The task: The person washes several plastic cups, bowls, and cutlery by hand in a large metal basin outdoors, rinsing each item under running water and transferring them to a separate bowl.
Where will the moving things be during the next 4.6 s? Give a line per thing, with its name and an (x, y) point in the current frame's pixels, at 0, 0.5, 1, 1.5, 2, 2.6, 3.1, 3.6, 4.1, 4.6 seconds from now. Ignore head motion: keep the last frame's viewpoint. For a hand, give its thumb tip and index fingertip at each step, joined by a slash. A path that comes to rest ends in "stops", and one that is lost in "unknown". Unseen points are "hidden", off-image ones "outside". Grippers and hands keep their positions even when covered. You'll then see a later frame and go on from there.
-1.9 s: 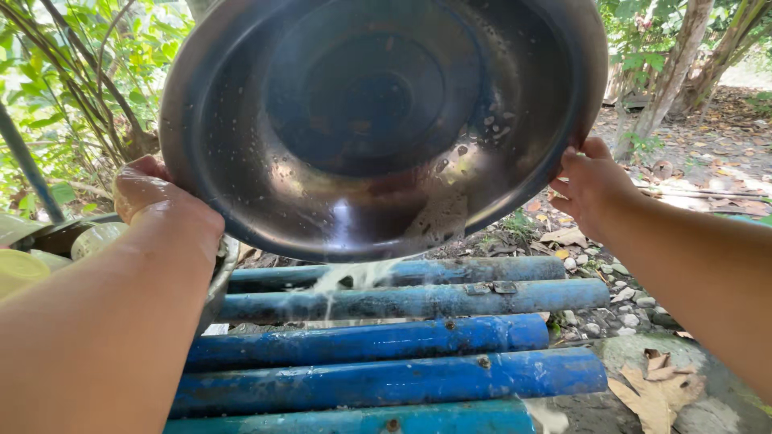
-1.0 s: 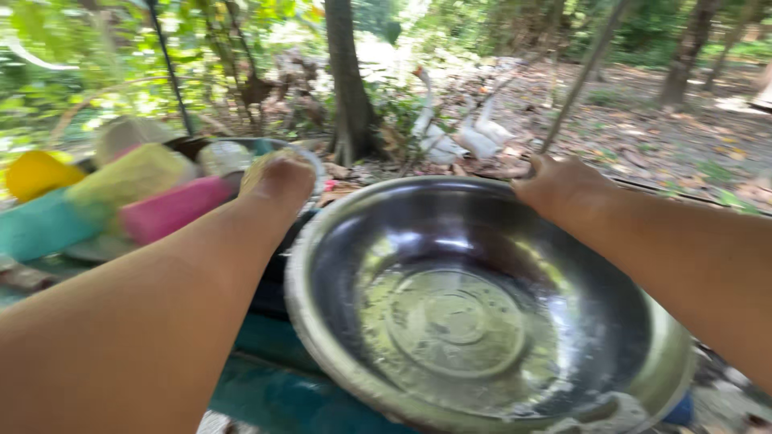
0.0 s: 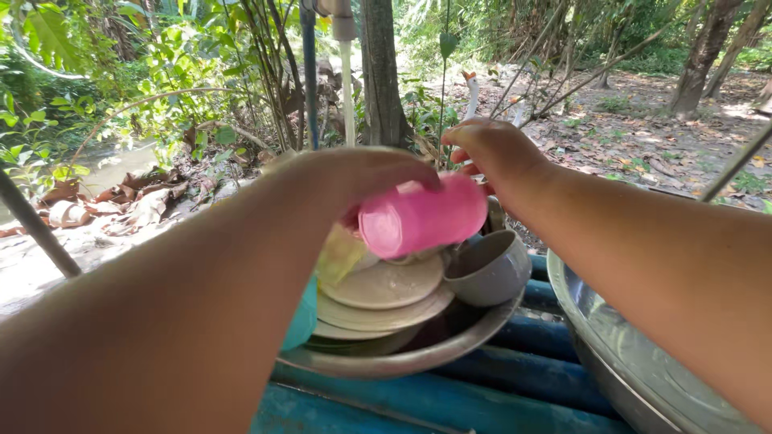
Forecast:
pink plastic cup: hidden hidden hidden (343, 188) (368, 140) (384, 161) (359, 170) (364, 149) (352, 128) (349, 132)
pink plastic cup: (422, 217) (396, 166) (414, 181) (442, 216) (453, 235) stops
beige plastic tap knob: hidden hidden hidden outside outside outside outside outside outside (344, 2)
left hand: (404, 223)/(439, 186) (382, 104)/(381, 125) (393, 105)/(397, 125) (362, 132)/(356, 151) (377, 75)/(366, 95) (383, 111)/(382, 139) (354, 151)/(361, 150) (340, 35)/(340, 34) (351, 19)/(352, 16) (359, 6)/outside
right hand: (453, 134)/(446, 139) (391, 123)/(365, 136) (404, 155)/(386, 173) (391, 198)/(381, 177) (385, 121)/(378, 130) (403, 146)/(375, 149) (379, 143)/(352, 152) (354, 134)/(370, 107) (334, 111)/(359, 89) (339, 119)/(360, 92)

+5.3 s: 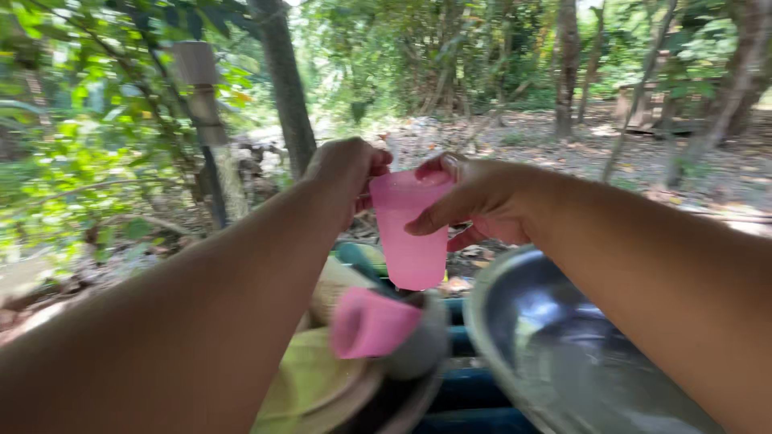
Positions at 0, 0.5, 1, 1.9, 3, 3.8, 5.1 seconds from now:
pink plastic cup: (413, 230) (682, 261) (581, 266) (250, 197) (261, 219) (397, 227) (408, 209)
beige plastic tap knob: (193, 63) hidden hidden (250, 68) hidden (217, 50) hidden
left hand: (385, 150)/(389, 163) (602, 267)/(618, 275) (463, 254)/(476, 256) (268, 58)/(265, 66) (268, 91)/(260, 93) (373, 121)/(378, 129) (362, 189)/(344, 168)
right hand: (417, 226)/(409, 183) (631, 222)/(619, 265) (567, 215)/(530, 217) (244, 194)/(248, 177) (252, 209)/(284, 177) (403, 218)/(387, 184) (465, 263)/(467, 270)

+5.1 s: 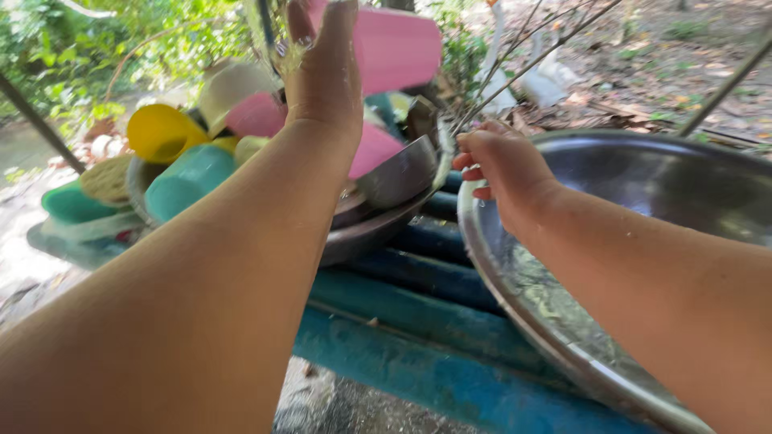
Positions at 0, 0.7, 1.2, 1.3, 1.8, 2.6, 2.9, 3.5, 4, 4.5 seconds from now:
large shiny steel basin: (627, 271) (627, 271) (627, 271) (627, 271) (643, 289) (643, 86) (675, 62) (628, 280) (466, 128) (466, 128)
pink plastic cup: (380, 51) (275, 98) (276, 142) (276, 152) (276, 152) (276, 152) (276, 152) (276, 152) (308, 169) (261, 99)
left hand: (354, 29)/(342, 2) (312, 106)/(258, 80) (331, 88)/(276, 39) (360, 80)/(307, 17) (493, 213)/(488, 205) (429, 139)/(417, 126) (440, 132)/(425, 114) (468, 182)/(450, 157) (383, 167)/(371, 134) (320, 82)/(322, 99)
right hand: (463, 142)/(466, 152) (423, 228)/(437, 222) (423, 228)/(437, 226) (437, 216)/(445, 218) outside outside outside (763, 202)/outside (425, 123)/(432, 114) (336, 83)/(326, 46)

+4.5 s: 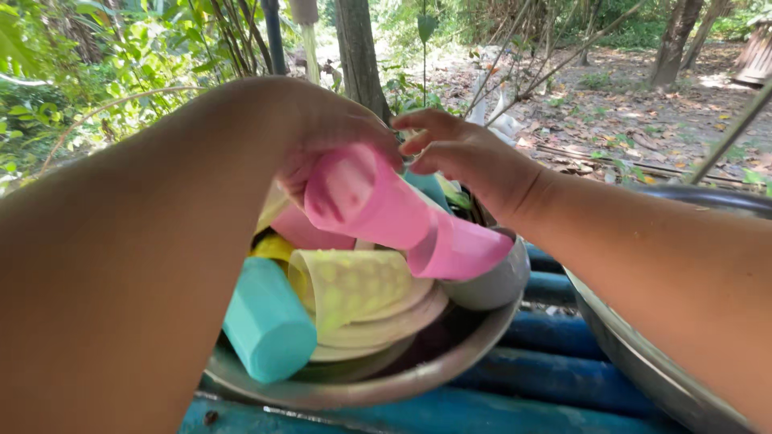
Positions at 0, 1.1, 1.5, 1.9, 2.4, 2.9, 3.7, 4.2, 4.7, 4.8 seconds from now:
pink plastic cup: (368, 199) (344, 136) (327, 144) (320, 147) (315, 150) (325, 174) (320, 160) (325, 150) (348, 139) (343, 136)
left hand: (408, 166)/(389, 178) (352, 62)/(362, 79) (329, 75)/(336, 99) (369, 108)/(382, 145) (343, 105)/(355, 122) (370, 108)/(332, 96) (331, 102)/(329, 102) (364, 106)/(383, 135) (375, 121)/(376, 123) (352, 120)/(352, 119)
right hand: (423, 164)/(397, 124) (382, 121)/(332, 133) (368, 133)/(342, 141) (370, 139)/(353, 160) (377, 138)/(360, 163) (324, 123)/(315, 138) (360, 141)/(326, 168) (379, 134)/(357, 156) (422, 106)/(414, 117) (410, 96)/(407, 111)

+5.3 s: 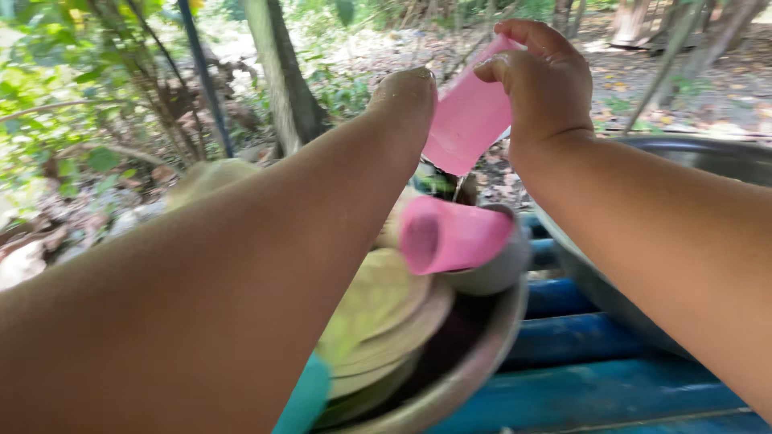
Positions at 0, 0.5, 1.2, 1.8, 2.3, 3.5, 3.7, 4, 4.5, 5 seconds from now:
pink plastic cup: (470, 108) (627, 258) (638, 288) stops
pink plastic cup: (452, 236) (452, 236) (452, 236) (315, 160) (333, 135) (332, 148) (328, 138) (356, 142) (333, 142) (319, 144)
left hand: (403, 134)/(411, 118) (529, 167)/(534, 155) (385, 174)/(398, 170) (289, 67)/(307, 78) (271, 52)/(289, 74) (284, 88)/(315, 117) (274, 77)/(317, 110) (317, 98)/(322, 126) (287, 54)/(284, 67) (263, 53)/(289, 72)
right hand: (489, 68)/(495, 27) (603, 233)/(605, 199) (507, 168)/(492, 147) (296, 120)/(263, 145) (332, 129)/(278, 132) (322, 115)/(314, 129) (325, 105)/(315, 108) (368, 127)/(346, 152) (283, 111)/(286, 95) (306, 106)/(272, 125)

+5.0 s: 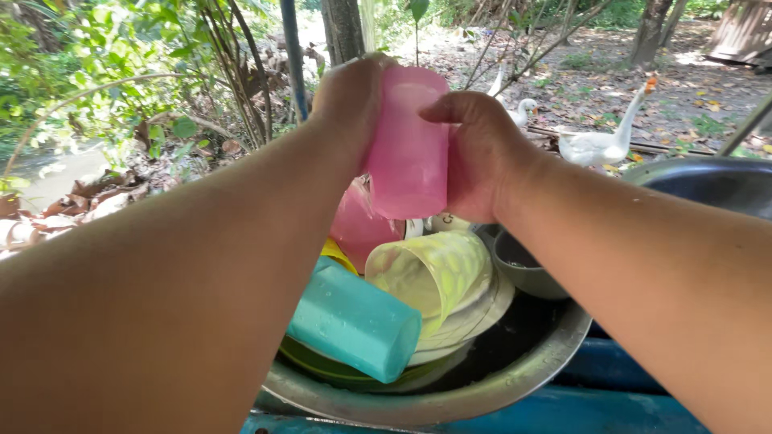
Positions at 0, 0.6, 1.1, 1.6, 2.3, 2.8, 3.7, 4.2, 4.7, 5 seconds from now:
pink plastic cup: (408, 142) (597, 71) (436, 136) (422, 141) (373, 154) (586, 69) (386, 150) (389, 155) (614, 51) (514, 86)
left hand: (383, 57)/(398, 74) (444, 109)/(446, 136) (415, 82)/(417, 98) (386, 65)/(391, 80) (346, 62)/(349, 85) (339, 113)/(365, 137) (347, 107)/(350, 91) (368, 113)/(360, 115) (365, 108)/(374, 128) (384, 137)/(389, 143)
right hand: (428, 106)/(385, 121) (574, 44)/(547, 74) (465, 87)/(422, 106) (443, 123)/(380, 133) (355, 161)/(383, 93) (531, 70)/(507, 85) (372, 146)/(424, 43) (377, 147)/(371, 130) (494, 46)/(464, 79) (522, 40)/(503, 74)

